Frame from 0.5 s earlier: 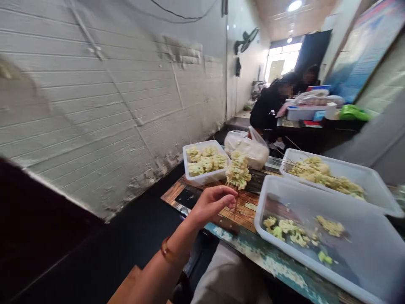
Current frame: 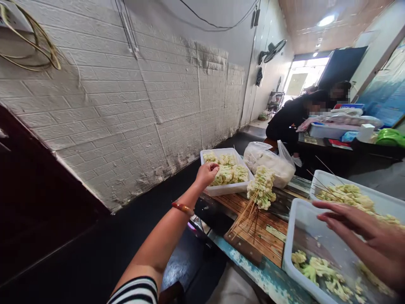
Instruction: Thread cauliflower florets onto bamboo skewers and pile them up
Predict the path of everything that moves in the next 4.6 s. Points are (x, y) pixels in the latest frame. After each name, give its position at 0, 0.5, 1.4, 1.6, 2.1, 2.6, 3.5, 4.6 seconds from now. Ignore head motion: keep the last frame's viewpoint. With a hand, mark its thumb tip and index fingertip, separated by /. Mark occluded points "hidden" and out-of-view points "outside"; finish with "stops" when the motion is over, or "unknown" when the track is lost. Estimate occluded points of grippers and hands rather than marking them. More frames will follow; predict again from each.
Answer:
cauliflower skewer: hidden hidden (271, 188) (292, 200) (309, 261) (304, 213) (341, 205) (267, 175)

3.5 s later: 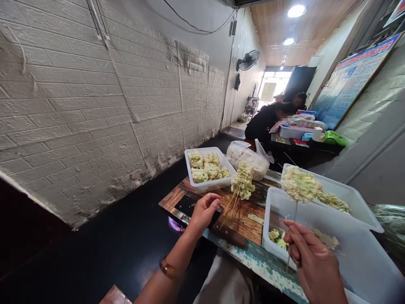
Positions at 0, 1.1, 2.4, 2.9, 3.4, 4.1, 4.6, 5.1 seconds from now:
cauliflower skewer: (300, 186) (248, 168) (244, 169) (240, 168) (239, 167) (244, 184) (248, 183) (253, 181)
bunch of cauliflower skewers: (242, 183) (242, 183) (242, 183) (240, 183) (240, 181) (248, 194) (251, 191) (252, 188)
left hand: (221, 199)/(221, 199) (234, 197)/(234, 195) (239, 202)/(238, 196) (239, 203)/(241, 197) (233, 202)/(234, 199) (217, 209)/(217, 207) (233, 230)/(233, 221) (246, 233)/(246, 223)
right hand: (286, 230)/(283, 225) (244, 189)/(242, 190) (236, 188)/(237, 188) (235, 190)/(235, 193) (237, 187)/(238, 187) (237, 214)/(236, 212) (241, 211)/(240, 209) (247, 207)/(246, 207)

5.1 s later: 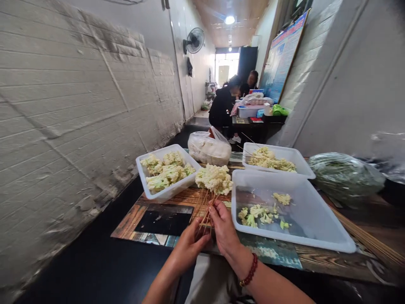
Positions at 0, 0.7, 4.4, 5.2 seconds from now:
bunch of cauliflower skewers: (215, 182) (221, 179) stops
cauliflower skewer: hidden hidden (199, 184) (304, 205)
left hand: (212, 234)/(213, 221) (214, 217)/(207, 229) (168, 181)/(169, 186) (288, 244)/(292, 253)
right hand: (210, 206)/(210, 205) (215, 203)/(213, 201) (219, 235)/(216, 228) (299, 220)/(290, 228)

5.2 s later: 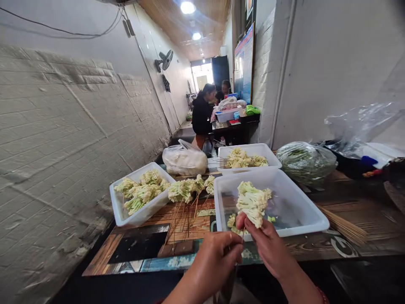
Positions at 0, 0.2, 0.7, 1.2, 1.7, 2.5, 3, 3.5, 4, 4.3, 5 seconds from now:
cauliflower skewer: (252, 204) (261, 205) (257, 203) (253, 203) (256, 210) (262, 209) (262, 204) (262, 206) (267, 201) (263, 199) (256, 200)
left hand: (240, 246)/(245, 254) (252, 250)/(254, 261) (265, 212)/(261, 216) (264, 211)/(261, 208) (269, 216)/(262, 207) (276, 215)/(268, 209) (277, 212)/(270, 204) (276, 212)/(266, 204) (271, 209)/(265, 201) (247, 204)/(234, 186) (249, 202)/(249, 201)
right hand: (245, 220)/(240, 230) (257, 219)/(253, 234) (260, 220)/(257, 233) (264, 224)/(261, 232) (269, 234)/(267, 243) (275, 238)/(275, 246) (274, 225)/(271, 236) (274, 234)/(271, 241) (281, 226)/(278, 236) (276, 220)/(275, 231) (269, 200)/(265, 201)

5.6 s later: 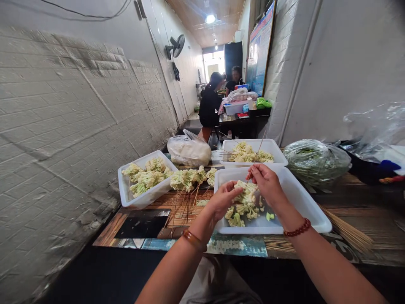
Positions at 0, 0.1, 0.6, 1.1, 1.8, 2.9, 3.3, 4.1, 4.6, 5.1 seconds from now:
cauliflower skewer: (247, 192) (248, 192) (247, 191) (252, 192) (252, 193) (266, 179) (249, 189) (253, 188) (249, 191) (238, 176)
left hand: (245, 190)/(244, 188) (245, 189)/(244, 185) (250, 193)/(246, 182) (255, 194)/(249, 183) (251, 197)/(251, 185) (256, 197)/(250, 200) (251, 187)/(247, 189) (246, 187)/(246, 185) (242, 184)/(242, 191) (234, 178)/(233, 177)
right hand: (250, 169)/(247, 174) (252, 166)/(249, 172) (250, 164)/(245, 170) (256, 164)/(253, 169) (258, 163)/(255, 168) (275, 157)/(270, 162) (254, 166)/(250, 170) (256, 164)/(253, 169) (248, 170)/(244, 172) (245, 174)/(246, 181)

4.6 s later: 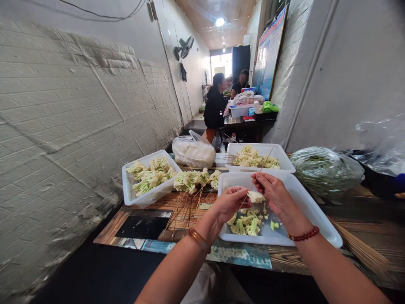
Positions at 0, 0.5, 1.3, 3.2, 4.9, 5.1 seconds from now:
cauliflower skewer: (256, 197) (244, 181) (241, 182) (310, 191) (285, 227) (281, 229)
left hand: (249, 190)/(248, 196) (241, 183)/(240, 182) (239, 176)/(238, 183) (269, 187)/(268, 189) (252, 211)/(245, 187) (245, 206)/(244, 190)
right hand: (255, 175)/(251, 177) (252, 179)/(252, 186) (245, 188)/(241, 190) (330, 199)/(324, 199) (335, 225)/(327, 209) (299, 218)/(294, 208)

